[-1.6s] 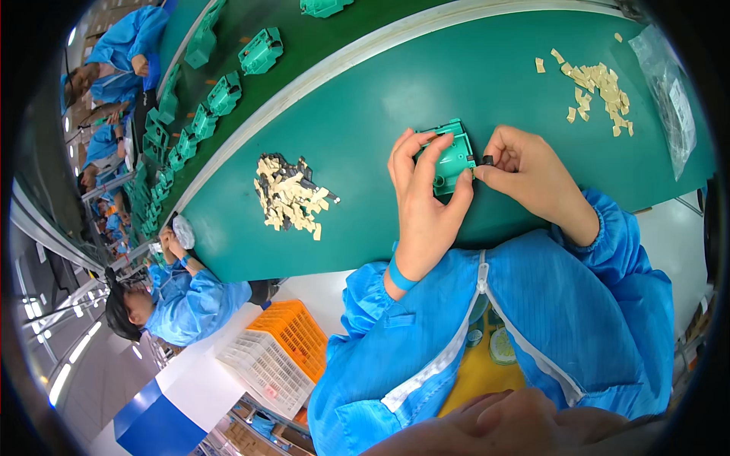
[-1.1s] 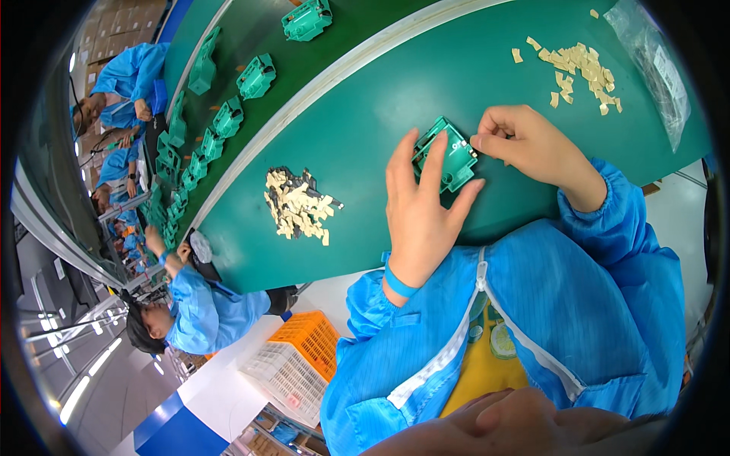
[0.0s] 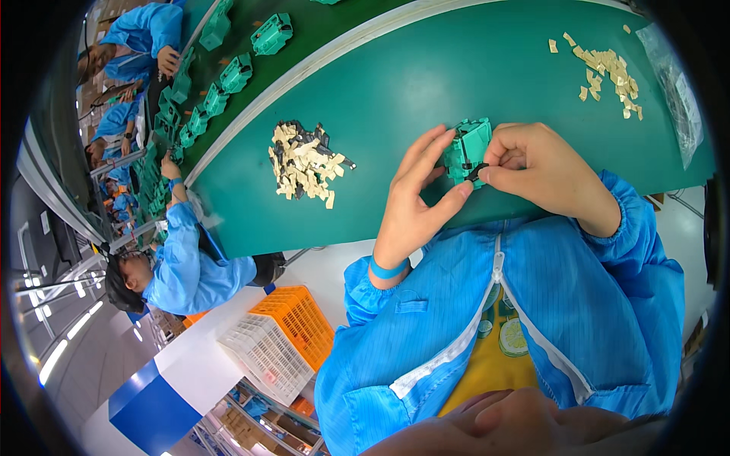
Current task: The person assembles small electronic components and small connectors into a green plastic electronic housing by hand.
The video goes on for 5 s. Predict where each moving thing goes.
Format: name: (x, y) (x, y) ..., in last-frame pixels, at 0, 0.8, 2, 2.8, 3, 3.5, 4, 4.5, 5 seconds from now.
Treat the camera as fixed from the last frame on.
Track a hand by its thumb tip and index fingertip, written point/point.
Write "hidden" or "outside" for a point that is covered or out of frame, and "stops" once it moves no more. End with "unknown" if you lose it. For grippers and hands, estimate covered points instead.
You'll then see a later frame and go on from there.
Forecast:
green plastic housing: (469, 152) (465, 152) outside outside stops
small black flex connector: hidden hidden hidden hidden hidden (326, 150) (311, 153) (459, 89) (582, 77)
left hand: (462, 188)/(452, 133) (459, 183)/(449, 131) (508, 12)/outside (341, 163)/(331, 165) (341, 160)/(329, 159) (327, 156)/(323, 151) (313, 154)/(310, 151) (451, 91)/(442, 79) (576, 85)/(577, 78)
right hand: (485, 176)/(492, 175) (485, 177)/(494, 175) (564, 58)/(557, 57) (532, 79)/(528, 84) (519, 92)/(517, 95) (458, 142)/(463, 140) (363, 171)/(347, 150) (467, 87)/(470, 95) (584, 86)/(577, 83)

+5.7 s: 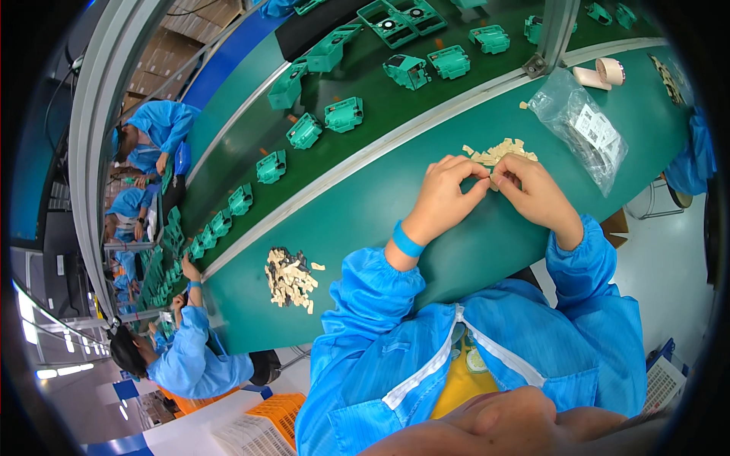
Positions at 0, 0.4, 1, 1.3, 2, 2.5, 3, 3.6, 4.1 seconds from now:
green plastic housing: (406, 71) (406, 71) (406, 71) (406, 71) (406, 71) (394, 77) (397, 246) (404, 238) (404, 235)
small black flex connector: (490, 177) (475, 177) (476, 171) (478, 171) (460, 170) (407, 168) (353, 168) (447, 243) (447, 234)
left hand: (485, 183)/(485, 173) (474, 187)/(472, 179) (475, 181)/(473, 175) (476, 178)/(474, 172) (451, 182)/(452, 178) (415, 211)/(412, 208) (418, 252)/(416, 220) (428, 251)/(417, 218) (429, 251)/(416, 219)
right hand: (498, 178)/(500, 177) (487, 186)/(488, 182) (486, 178)/(487, 173) (489, 175)/(490, 170) (473, 148)/(487, 160) (397, 73)/(394, 37) (380, 187)/(368, 168) (449, 235)/(457, 231) (445, 239)/(456, 232)

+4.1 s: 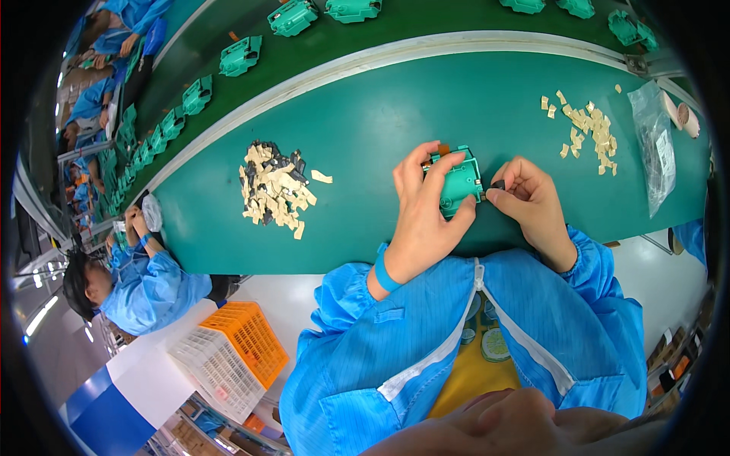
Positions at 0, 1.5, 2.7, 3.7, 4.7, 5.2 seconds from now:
green plastic housing: (457, 181) (468, 184) (463, 186) (395, 5) (363, 4) (363, 4)
small black flex connector: (494, 188) (489, 183) (460, 204) hidden hidden hidden
small black flex connector: hidden hidden hidden hidden (398, 165) (490, 155)
left hand: (463, 201)/(462, 157) (476, 215)/(459, 160) (451, 215)/(443, 162) (407, 24)/outside (390, 169)/(386, 156) (483, 164)/(477, 131)
right hand: (489, 193)/(505, 190) (490, 190)/(499, 194) (471, 204)/(480, 208) (498, 129)/(499, 117) (471, 154)/(471, 147) (503, 149)/(498, 150)

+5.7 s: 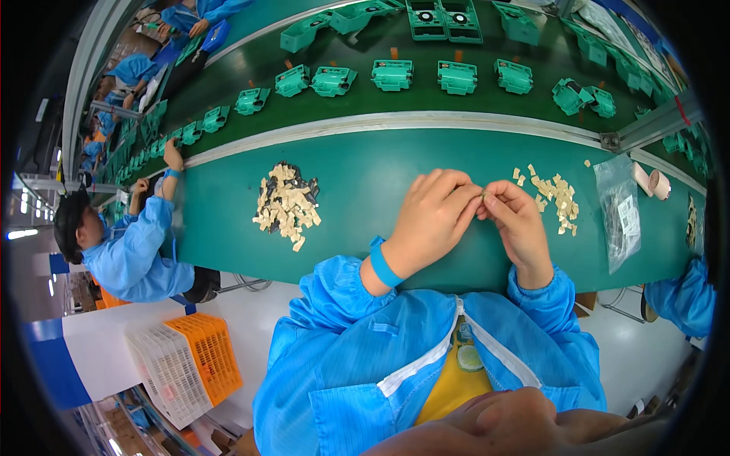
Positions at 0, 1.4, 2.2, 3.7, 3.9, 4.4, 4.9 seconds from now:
green plastic housing: (570, 96) (570, 96) (570, 96) (519, 113) (485, 193) (468, 213) (465, 212)
small black flex connector: (482, 194) (524, 198) (507, 189) hidden (428, 163) (495, 223) (488, 232)
left hand: (474, 201)/(476, 193) (517, 203)/(517, 199) (501, 198)/(502, 192) (454, 208)/(458, 201) (454, 214)/(459, 199) (469, 242)/(471, 200) (464, 242)/(466, 201)
right hand: (489, 197)/(484, 196) (529, 205)/(531, 198) (555, 187)/(557, 189) (531, 123)/(523, 84) (488, 195)/(451, 157) (497, 224)/(502, 224) (485, 236)/(498, 234)

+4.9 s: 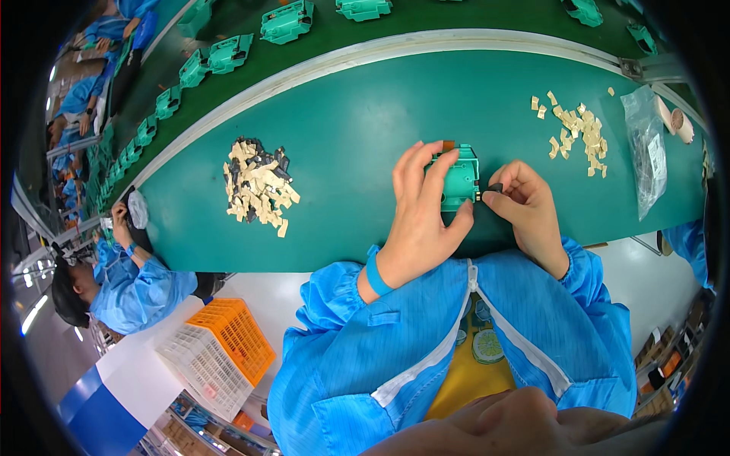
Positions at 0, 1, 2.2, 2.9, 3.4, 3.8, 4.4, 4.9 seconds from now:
green plastic housing: (457, 178) (452, 182) (426, 186) (420, 189) (422, 188) (433, 179) (442, 67) outside
small black flex connector: (490, 190) (487, 192) (468, 217) (458, 223) (459, 221) (458, 213) hidden hidden
left hand: (461, 205)/(457, 154) (458, 200)/(453, 154) (447, 224)/(440, 171) (440, 228)/(436, 175) (442, 227)/(438, 174) (447, 223)/(445, 170) (439, 207)/(411, 156) (276, 182)/(268, 181)
right hand: (487, 195)/(503, 192) (480, 197)/(498, 196) (478, 214)/(483, 216) (470, 221)/(477, 225) (471, 219)/(478, 224) (474, 208)/(490, 177) (465, 57)/(462, 41) (479, 22)/(479, 5)

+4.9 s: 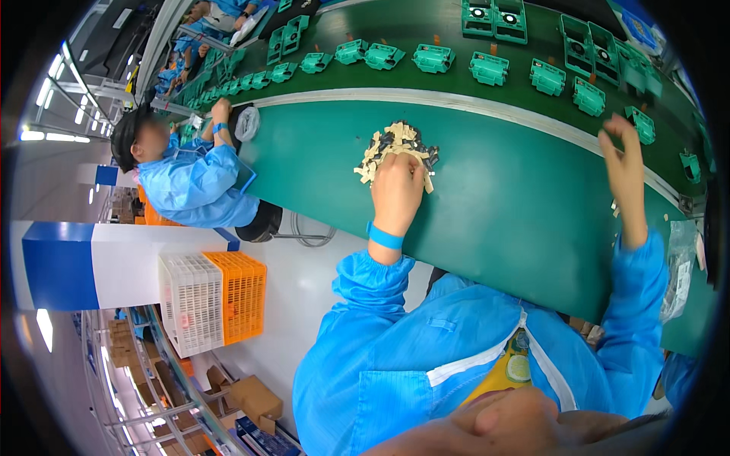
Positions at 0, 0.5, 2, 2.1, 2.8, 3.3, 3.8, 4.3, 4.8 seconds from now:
small black flex connector: hidden (429, 154) (632, 226) (632, 227) (641, 229) (638, 230) (638, 232) (640, 231) (642, 227)
left hand: (420, 168)/(414, 164) (428, 156)/(422, 157) (627, 227)/(629, 224) (629, 223)/(630, 219) (633, 233)/(634, 228) (632, 231)/(634, 225) (633, 231)/(634, 225) stops
right hand: (604, 136)/(608, 124) (580, 228)/(578, 224) (633, 232)/(628, 231) (636, 235)/(631, 235) (645, 238)/(645, 237) (641, 239)/(643, 237) (642, 242)/(643, 241) (644, 241)/(644, 240) (655, 242)/(659, 242)

